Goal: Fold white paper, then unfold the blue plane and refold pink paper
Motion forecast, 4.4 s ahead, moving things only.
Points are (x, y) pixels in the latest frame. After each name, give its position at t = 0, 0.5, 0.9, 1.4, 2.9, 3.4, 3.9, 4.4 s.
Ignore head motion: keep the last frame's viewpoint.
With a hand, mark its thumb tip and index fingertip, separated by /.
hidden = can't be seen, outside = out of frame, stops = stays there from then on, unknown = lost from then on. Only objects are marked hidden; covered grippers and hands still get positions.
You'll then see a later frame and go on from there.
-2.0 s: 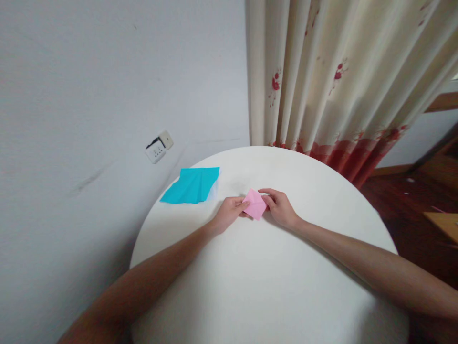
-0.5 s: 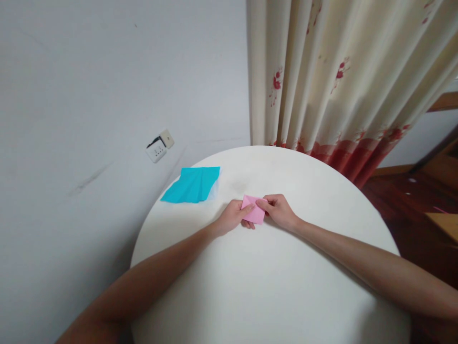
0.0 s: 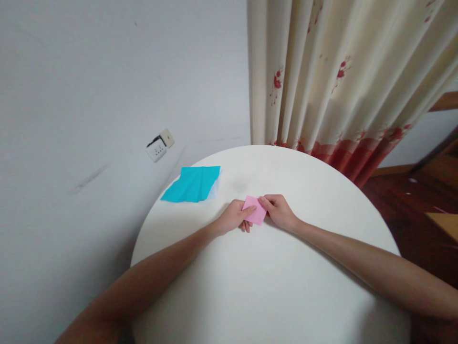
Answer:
pink folded paper: (255, 210) (258, 200) (255, 200) (254, 204) (255, 200) stops
left hand: (259, 206)/(254, 220) (251, 197)/(254, 211) (248, 194)/(248, 204) (252, 201)/(250, 190) (247, 197)/(245, 198) (253, 204)/(255, 198) (249, 200)/(250, 194) (252, 203)/(251, 194)
right hand: (259, 198)/(266, 212) (263, 193)/(264, 203) (261, 196)/(264, 207) (261, 197)/(259, 198) (263, 195)/(261, 200) (261, 196)/(262, 191) (261, 194)/(265, 207) (262, 196)/(259, 188)

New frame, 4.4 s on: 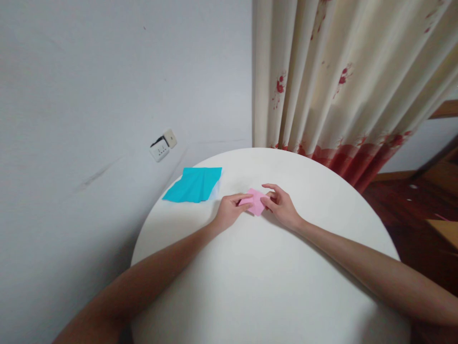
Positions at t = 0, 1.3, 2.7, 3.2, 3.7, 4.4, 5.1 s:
pink folded paper: (255, 202) (257, 211) (256, 221) (255, 217) (262, 205) (258, 208) (258, 205)
left hand: (253, 204)/(252, 196) (257, 208)/(258, 215) (261, 213)/(260, 227) (259, 210)/(259, 223) (258, 204)/(258, 217) (253, 200)/(261, 207) (254, 203)/(260, 209)
right hand: (263, 198)/(260, 191) (263, 198)/(268, 212) (257, 208)/(264, 216) (263, 197)/(264, 209) (265, 193)/(272, 204) (264, 196)/(266, 205) (258, 209)/(259, 210)

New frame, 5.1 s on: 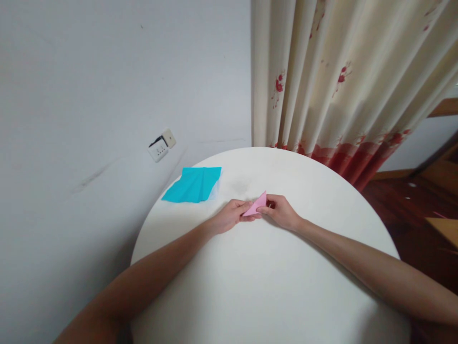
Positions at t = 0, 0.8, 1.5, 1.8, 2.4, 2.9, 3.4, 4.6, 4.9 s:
left hand: (253, 202)/(260, 209) (254, 204)/(261, 209) (254, 202)/(260, 206) (253, 205)/(256, 202) (251, 206)/(249, 210) (254, 205)/(259, 195) (257, 206)/(256, 199) (254, 201)/(253, 206) (252, 203)/(253, 209)
right hand: (257, 209)/(259, 209) (261, 201)/(259, 209) (264, 196)/(262, 200) (262, 198)/(258, 203) (253, 212)/(259, 206) (265, 201)/(257, 199) (258, 206)/(259, 207) (258, 204)/(265, 211) (256, 208)/(264, 216)

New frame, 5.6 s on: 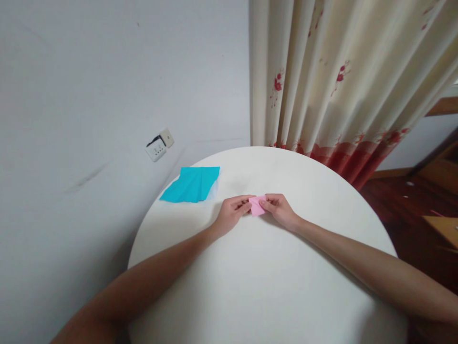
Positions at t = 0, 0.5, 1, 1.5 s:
right hand: (259, 202)/(261, 210) (262, 201)/(260, 213) (256, 205)/(253, 198) (255, 204)/(257, 207)

